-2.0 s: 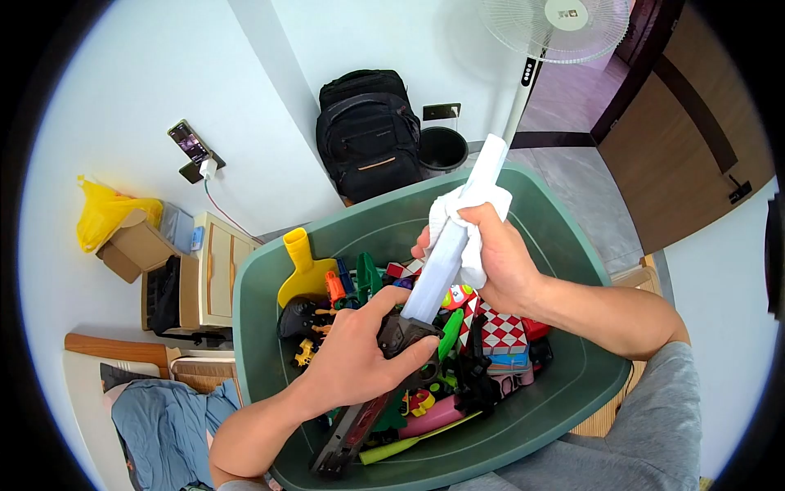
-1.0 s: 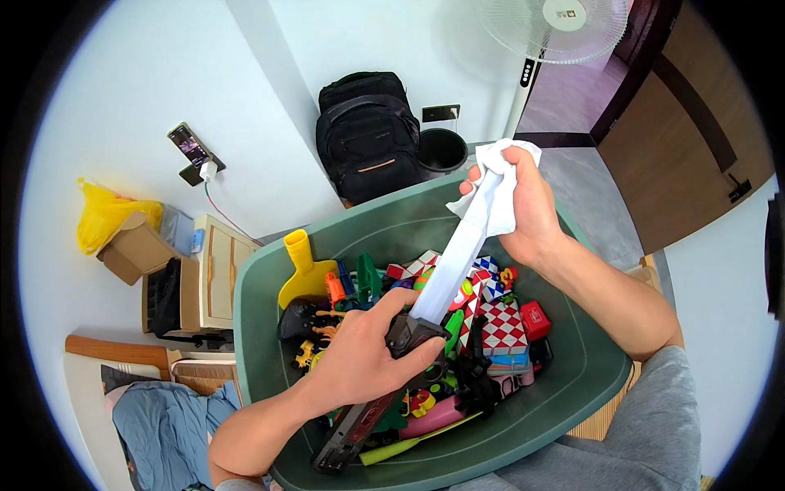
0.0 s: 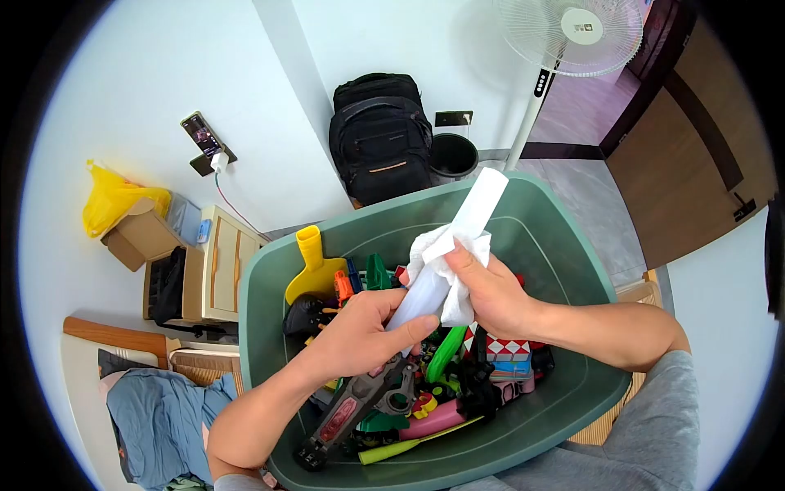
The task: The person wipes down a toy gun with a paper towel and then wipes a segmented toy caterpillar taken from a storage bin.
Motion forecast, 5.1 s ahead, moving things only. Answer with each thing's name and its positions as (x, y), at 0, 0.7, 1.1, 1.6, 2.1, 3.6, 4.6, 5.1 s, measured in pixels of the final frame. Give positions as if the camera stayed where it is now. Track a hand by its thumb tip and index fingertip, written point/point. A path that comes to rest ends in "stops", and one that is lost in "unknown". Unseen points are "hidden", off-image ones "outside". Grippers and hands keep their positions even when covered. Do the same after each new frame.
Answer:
white paper towel: (449, 263) (495, 203) (489, 205) (446, 263) (464, 232) (453, 255) (473, 225) (452, 261)
left hand: (437, 325)/(424, 333) (445, 327)/(434, 324) (443, 323)/(431, 313) (433, 318)/(419, 314) (441, 317)/(427, 303) stops
right hand: (454, 234)/(417, 257) (506, 165)/(471, 184) (506, 169)/(460, 187) (443, 242)/(414, 257) (465, 202)/(436, 217) (447, 232)/(422, 254) (473, 195)/(446, 218) (437, 242)/(419, 263)

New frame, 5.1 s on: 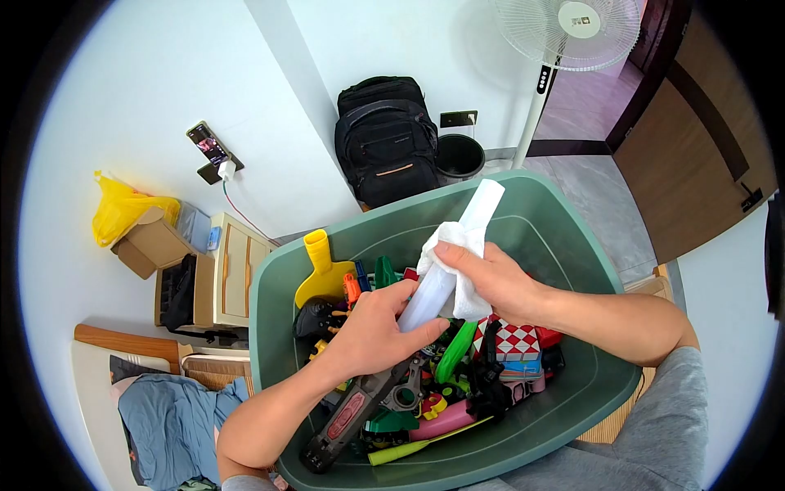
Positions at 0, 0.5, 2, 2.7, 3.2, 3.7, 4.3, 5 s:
white paper towel: (456, 261) (465, 236) (465, 244) (474, 231) (458, 261) (467, 241) (474, 229) (458, 258)
right hand: (441, 243)/(424, 264) (460, 209)/(438, 229) (451, 229)/(436, 239) (462, 214)/(445, 225) (446, 246)/(428, 257) (460, 216)/(439, 231) (465, 207)/(445, 223) (447, 242)/(429, 254)

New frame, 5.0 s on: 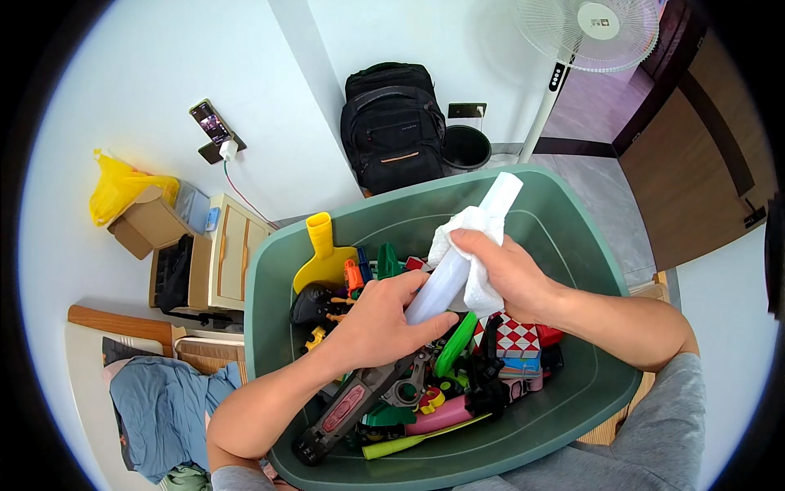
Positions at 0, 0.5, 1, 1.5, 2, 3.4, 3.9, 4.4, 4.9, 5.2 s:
white paper towel: (470, 250) (485, 222) (491, 217) (469, 250) (484, 227) (502, 223) (493, 228) (482, 239) stops
right hand: (459, 232)/(439, 244) (480, 197)/(457, 214) (486, 189)/(463, 209) (460, 228)/(440, 243) (477, 199)/(453, 216) (487, 199)/(473, 212) (476, 218)/(460, 221) (464, 227)/(448, 231) (487, 202)/(452, 223) (489, 202)/(452, 225)

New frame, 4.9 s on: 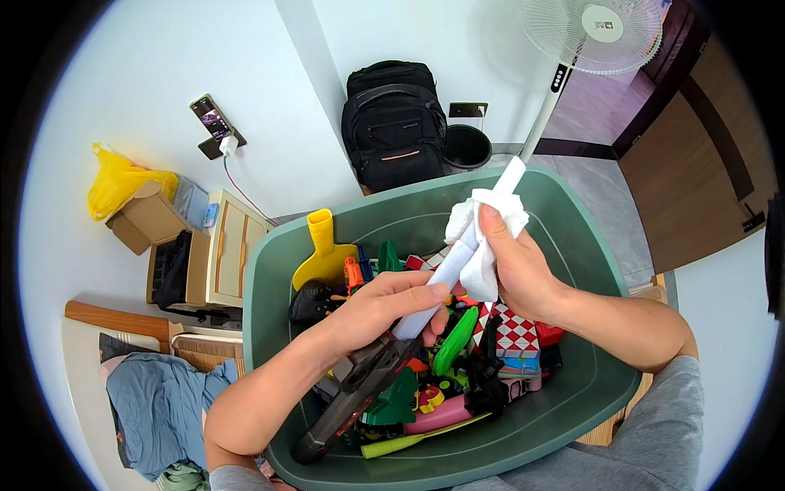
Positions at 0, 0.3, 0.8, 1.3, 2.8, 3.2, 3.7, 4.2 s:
left hand: (444, 284)/(449, 309) (443, 287)/(458, 300) (444, 291)/(458, 295) (444, 291)/(456, 298) (443, 288)/(460, 294) (444, 290)/(456, 297) stops
right hand: (492, 201)/(456, 222) (494, 201)/(455, 224) (471, 219)/(452, 228) (470, 221)/(453, 226) (489, 201)/(456, 221) (470, 217)/(454, 227) stops

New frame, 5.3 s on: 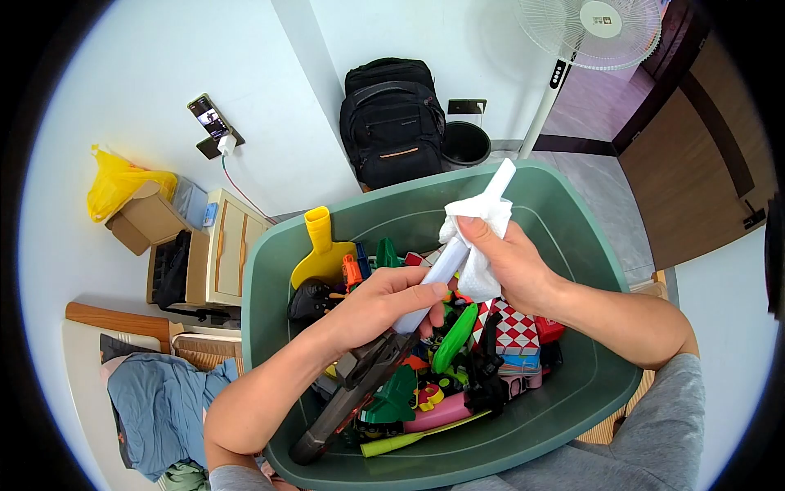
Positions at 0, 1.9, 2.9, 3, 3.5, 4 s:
white paper towel: (476, 237) (494, 211) (489, 219) stops
right hand: (469, 211)/(449, 231) (498, 175)/(467, 201) (485, 187)/(459, 214) (488, 183)/(463, 210) stops

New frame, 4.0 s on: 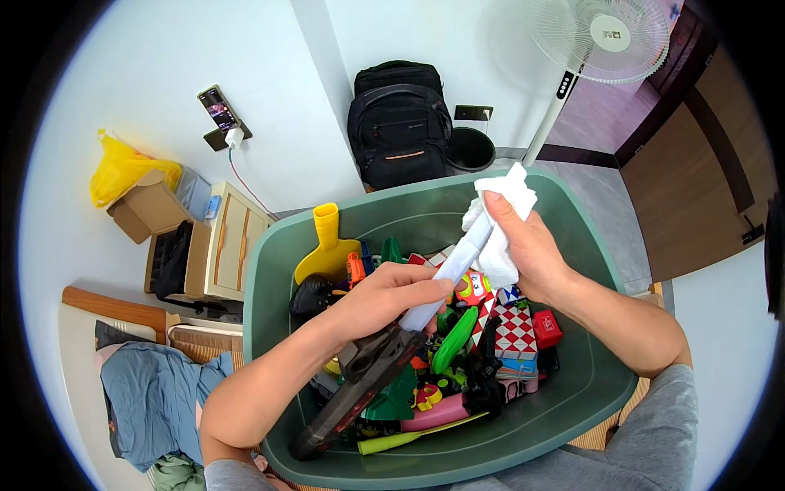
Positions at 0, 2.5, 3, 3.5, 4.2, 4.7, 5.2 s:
white paper towel: (499, 220) (482, 241) hidden hidden (480, 241) (483, 236) (481, 243)
right hand: (494, 190)/(475, 209) (472, 218)/(454, 234) unknown

